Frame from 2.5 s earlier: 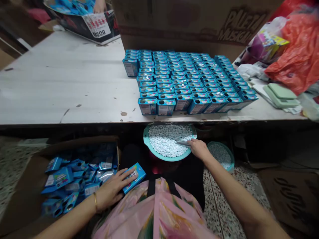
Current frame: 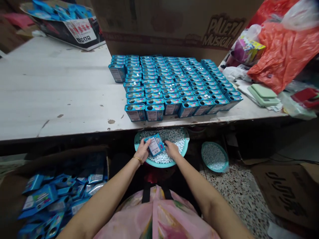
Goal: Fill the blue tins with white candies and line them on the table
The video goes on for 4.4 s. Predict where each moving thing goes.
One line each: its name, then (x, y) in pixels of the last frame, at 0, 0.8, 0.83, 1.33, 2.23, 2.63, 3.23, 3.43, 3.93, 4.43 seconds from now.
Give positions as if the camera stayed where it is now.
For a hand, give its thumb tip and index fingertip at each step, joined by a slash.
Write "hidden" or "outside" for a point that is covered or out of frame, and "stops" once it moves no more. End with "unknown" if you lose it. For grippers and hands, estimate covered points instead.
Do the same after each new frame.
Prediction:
blue candy tin: (155, 145) (153, 141) (153, 141) (151, 139) (146, 141) (153, 143) (150, 143) (150, 143) (148, 142) (153, 142)
narrow metal scoop: (168, 144) (164, 140) (164, 140) (168, 138) (168, 139) (162, 140) (169, 144) (167, 144) (164, 139) (161, 140)
left hand: (150, 139)/(149, 139) (154, 146)/(153, 138) (154, 146)/(154, 138) (152, 144)/(150, 137) (146, 145)/(144, 138) (154, 147)/(153, 139) (147, 141)/(146, 136) (147, 140)/(146, 136) (148, 146)/(147, 139) (153, 147)/(152, 139)

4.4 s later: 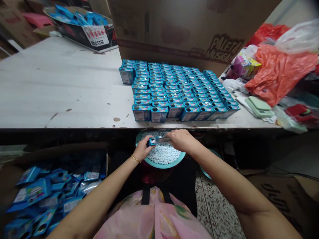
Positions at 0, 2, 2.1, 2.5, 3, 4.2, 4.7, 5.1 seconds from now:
blue candy tin: (155, 141) (113, 106) stops
blue candy tin: hidden (79, 164) (79, 166) (115, 173) (121, 171) (158, 138) (148, 141) (156, 141)
narrow metal scoop: (164, 139) hidden (178, 148) (177, 144) (167, 143) (169, 135) (173, 145) (170, 143)
left hand: (155, 146)/(154, 138) (84, 163)/(77, 161) (81, 167)/(72, 161) (112, 184)/(118, 168) (122, 180)/(125, 160) (160, 143)/(158, 134) (148, 139)/(144, 134) (155, 138)/(151, 134)

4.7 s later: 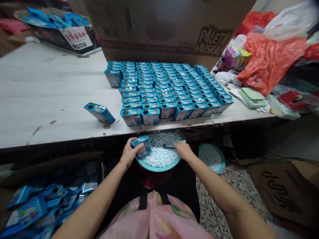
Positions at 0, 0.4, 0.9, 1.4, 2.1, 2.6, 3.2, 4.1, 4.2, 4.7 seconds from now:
blue candy tin: (142, 146) (151, 144) (145, 145) (148, 144) (147, 145) (144, 145) (147, 144) (138, 145) (141, 144) (145, 144)
narrow metal scoop: (169, 147) (166, 145) (162, 140) (156, 141) (163, 145) (160, 140) (157, 139) (162, 143) (162, 141) (156, 142)
left hand: (142, 144)/(138, 139) (148, 142)/(145, 138) (148, 149)/(145, 141) (151, 148)/(149, 139) (148, 144)/(145, 139) (148, 148)/(145, 141) (150, 147)/(148, 140) (142, 148)/(138, 141) (145, 149)/(142, 141) (148, 148)/(147, 140)
right hand: (175, 148)/(173, 146) (166, 148)/(166, 144) (171, 143)/(167, 138) (164, 141)/(163, 139) (163, 148)/(162, 144) (169, 144)/(165, 139) (167, 140)/(165, 138) (170, 147)/(167, 142) (170, 146)/(166, 140) (164, 143)/(160, 139)

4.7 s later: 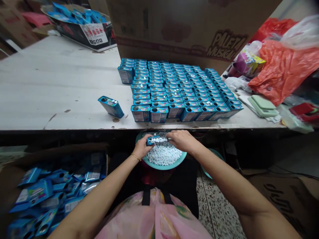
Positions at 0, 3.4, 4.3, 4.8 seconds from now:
blue candy tin: (153, 141) (124, 83) stops
blue candy tin: hidden (58, 188) (152, 148) (152, 143)
narrow metal scoop: (162, 139) hidden (168, 145) (165, 140)
left hand: (154, 145)/(153, 137) (55, 195)/(54, 189) (147, 143)/(147, 142) (153, 147)/(152, 139)

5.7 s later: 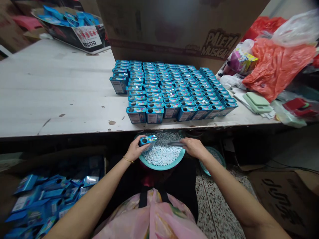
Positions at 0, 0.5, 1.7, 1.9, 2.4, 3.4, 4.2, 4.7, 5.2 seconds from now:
blue candy tin: (148, 141) (146, 145) (146, 144) (152, 146) (144, 144) (150, 145) (151, 144) (152, 144) (141, 146)
narrow metal scoop: (175, 143) (166, 144) (170, 148) (164, 146) (163, 141) (165, 148) (160, 142) (161, 142) (170, 143)
left hand: (149, 144)/(147, 138) (144, 141)/(143, 137) (147, 142)/(145, 138) (150, 141)/(149, 139) (147, 147)/(145, 140) (150, 142)/(148, 138) (152, 148)/(151, 140) (152, 148)/(152, 140) (138, 153)/(140, 142)
right hand: (182, 147)/(179, 143) (168, 148)/(166, 144) (177, 149)/(174, 146) (164, 149)/(163, 145) (172, 146)/(168, 140) (168, 149)/(166, 147) (170, 145)/(166, 140) (169, 143)/(168, 142) (179, 147)/(176, 144)

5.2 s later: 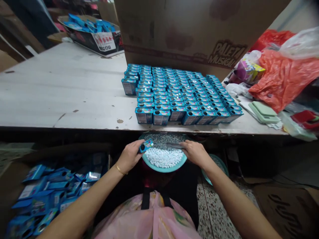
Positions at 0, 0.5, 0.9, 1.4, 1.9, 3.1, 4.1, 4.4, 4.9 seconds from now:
blue candy tin: (146, 146) (124, 101) (128, 93) stops
blue candy tin: hidden hidden hidden hidden (87, 177) (113, 192) (154, 144) (159, 144) (156, 143)
narrow metal scoop: (174, 145) (173, 156) (168, 155) (169, 157) (171, 159) (165, 149) (171, 142) (169, 142) (178, 143)
left hand: (144, 152)/(146, 142) (124, 97)/(122, 91) (75, 106)/(65, 101) unknown
right hand: (183, 150)/(180, 147) (182, 161)/(178, 157) (175, 159)/(173, 155) unknown

